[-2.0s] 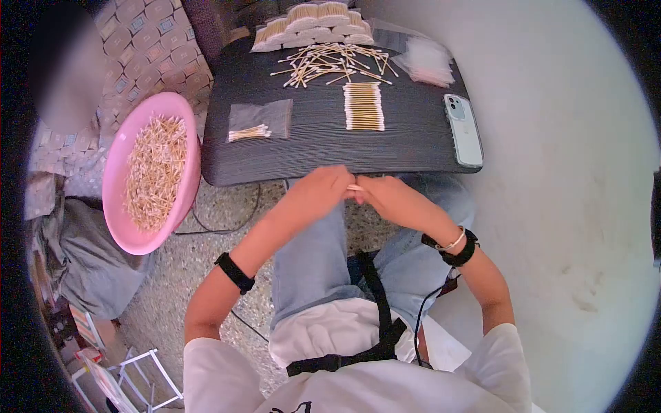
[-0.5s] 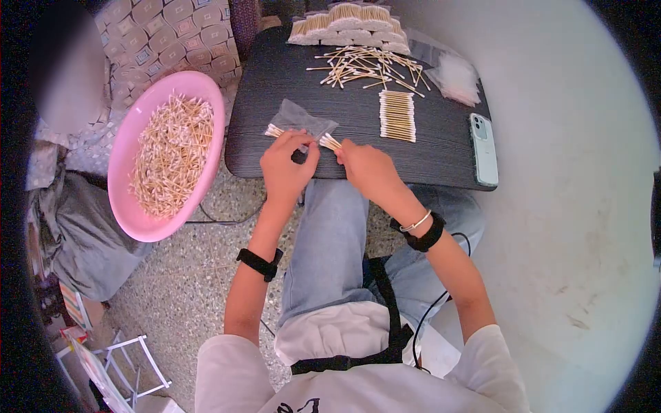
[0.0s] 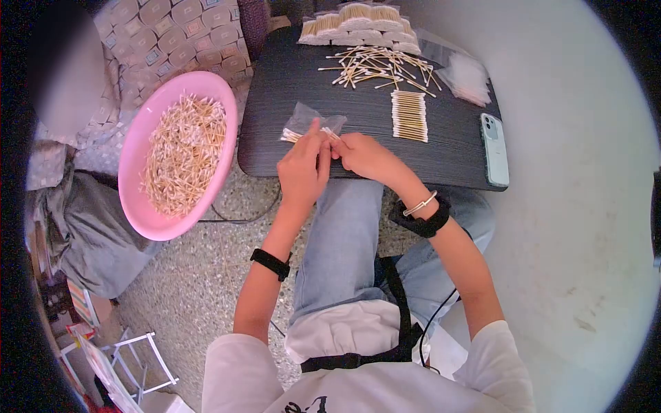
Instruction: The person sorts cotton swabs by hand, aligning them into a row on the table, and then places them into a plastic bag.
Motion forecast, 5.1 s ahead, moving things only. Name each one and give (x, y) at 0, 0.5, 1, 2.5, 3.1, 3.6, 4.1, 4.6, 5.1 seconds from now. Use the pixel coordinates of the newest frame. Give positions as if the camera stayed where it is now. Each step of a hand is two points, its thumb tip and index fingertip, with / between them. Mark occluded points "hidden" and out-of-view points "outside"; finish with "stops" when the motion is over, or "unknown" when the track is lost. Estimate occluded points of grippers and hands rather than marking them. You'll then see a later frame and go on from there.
bundle of cotton swabs: (410, 122) (410, 122) (410, 122) (410, 122) (410, 122) (411, 122) (411, 124) (411, 131) (409, 149)
left hand: (325, 144)/(324, 135) (325, 142)/(326, 129) (327, 143)/(327, 129) (329, 145)/(325, 133) (321, 142)/(323, 120) (399, 144)/(404, 110) (403, 139)/(407, 113) (405, 138)/(409, 116) (395, 159)/(405, 140)
right hand: (330, 142)/(338, 158) (333, 138)/(342, 136) (349, 153)/(348, 143) (345, 137)/(345, 133) (346, 139)/(342, 128) (411, 140)/(424, 109) (411, 139)/(416, 114) (412, 139)/(415, 115) (415, 160)/(415, 146)

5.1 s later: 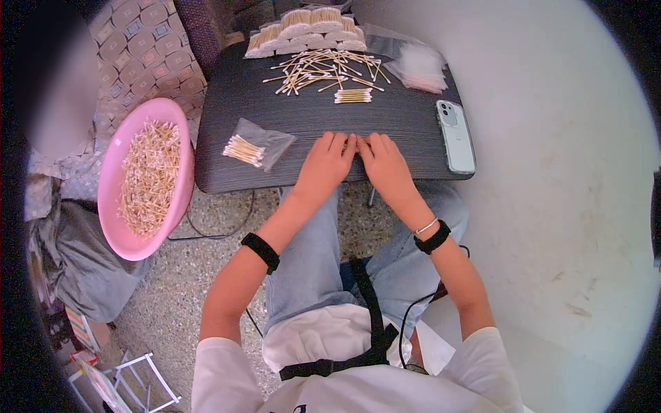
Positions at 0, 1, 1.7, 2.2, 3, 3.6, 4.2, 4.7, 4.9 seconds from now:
bundle of cotton swabs: (357, 148) (356, 154) (353, 186) (330, 224) (316, 219) (304, 182) (289, 164) (294, 167) (289, 163)
left hand: (343, 160)/(351, 139) (343, 159)/(344, 149) (343, 191)/(345, 177) (324, 219)/(313, 218) (310, 199)/(302, 212) (275, 162)/(262, 141) (270, 170)/(271, 156) (272, 160)/(271, 153) (271, 161)/(270, 153)
right hand: (363, 158)/(362, 143) (360, 158)/(361, 152) (363, 190)/(363, 183) (323, 232)/(315, 238) (311, 231)/(317, 228) (309, 188)/(309, 205) (295, 169)/(297, 183) (297, 172)/(303, 182) (291, 171)/(297, 180)

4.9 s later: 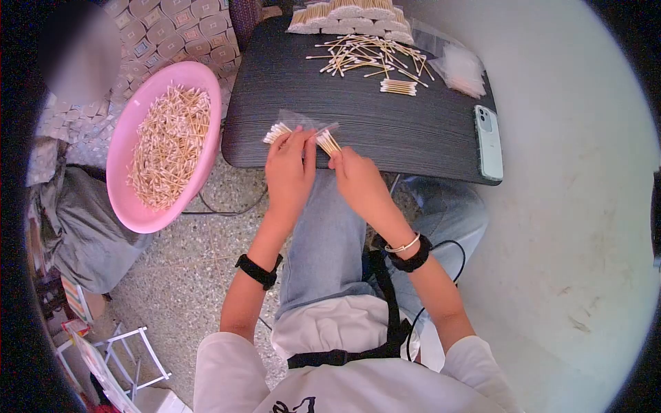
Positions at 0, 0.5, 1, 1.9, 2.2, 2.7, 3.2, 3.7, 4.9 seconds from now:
left hand: (313, 140)/(311, 132) (307, 140)/(307, 130) (312, 145)/(307, 123) (316, 147)/(316, 130) (323, 147)/(323, 128) (339, 149)/(325, 126) (337, 145)/(329, 125) (321, 137)/(320, 122) (295, 118)/(286, 104)
right hand: (333, 154)/(335, 163) (332, 147)/(330, 162) (329, 150)/(333, 147) (328, 148)/(336, 132) (336, 158)/(333, 140) (342, 130)/(338, 116) (339, 131)/(342, 128) (341, 131)/(345, 128) (337, 128)/(348, 103)

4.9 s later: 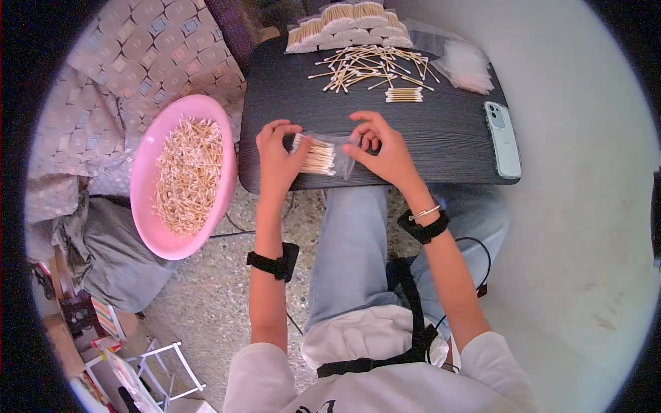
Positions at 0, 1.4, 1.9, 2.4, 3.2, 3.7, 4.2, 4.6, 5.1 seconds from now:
clear plastic bag with cotton swabs: (322, 155) (356, 136) (352, 139) (329, 137) (323, 138) stops
small bundle of cotton swabs: (404, 95) (404, 95) (404, 95) (403, 95) (409, 143) (405, 149) (404, 150) (403, 152) (408, 195)
left hand: (305, 140)/(294, 127) (333, 124)/(339, 117) (339, 126)/(340, 120) (321, 119)/(325, 105) (405, 156)/(402, 124) (399, 159)/(397, 147) (395, 156)/(394, 148) (393, 155)/(391, 149) (410, 207)/(404, 192)
right hand: (346, 147)/(353, 121) (363, 129)/(364, 114) (369, 127)/(373, 111) (398, 113)/(406, 88) (413, 154)/(412, 125) (416, 160)/(411, 142) (411, 158)/(411, 151) (410, 158)/(410, 150) (412, 212)/(413, 206)

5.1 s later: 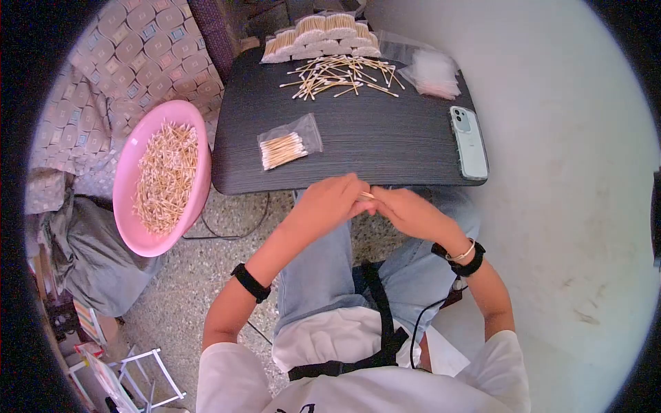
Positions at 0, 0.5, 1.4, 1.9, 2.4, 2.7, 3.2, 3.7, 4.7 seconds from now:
clear plastic bag with cotton swabs: (289, 142) (289, 142) (297, 155) (303, 167) stops
small bundle of cotton swabs: (367, 195) (359, 209) (352, 182) (339, 180) (346, 178) (351, 183) (338, 182) (331, 173) (327, 174)
left hand: (368, 206)/(362, 192) (355, 189)/(340, 204) (326, 161)/(312, 148) (315, 169)/(314, 164) (328, 187)/(319, 170) (327, 187)/(320, 182) (318, 176)/(317, 168) (324, 181)/(322, 173) (328, 182)/(324, 171)
right hand: (370, 211)/(373, 206) (356, 214)/(356, 209) (364, 194)/(371, 195) (347, 188)/(358, 191) (352, 190)/(361, 191) (361, 191)/(364, 196) (345, 192)/(355, 195) (336, 179)/(346, 182) (333, 178)/(341, 173)

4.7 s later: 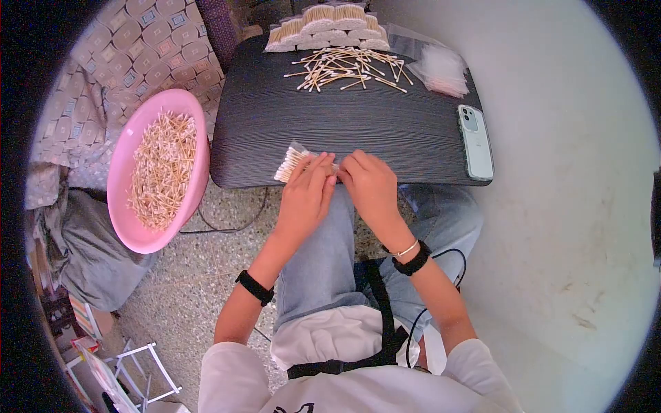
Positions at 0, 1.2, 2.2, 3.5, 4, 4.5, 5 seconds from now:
clear plastic bag with cotton swabs: (306, 165) (302, 165) (277, 145) stops
pile of loose cotton swabs: (346, 67) (346, 67) (346, 67) (335, 86) (349, 102) stops
left hand: (334, 178)/(330, 167) (325, 165)/(325, 151) (318, 149)/(316, 123) (355, 149)/(355, 118) (363, 126)/(353, 102) (354, 112)/(358, 94) (343, 118)/(342, 108)
right hand: (338, 174)/(347, 169) (345, 166)/(349, 161) (370, 127)/(378, 91) (359, 128)/(358, 99) (376, 142)/(373, 117) (363, 127)/(364, 102) (359, 127)/(360, 106)

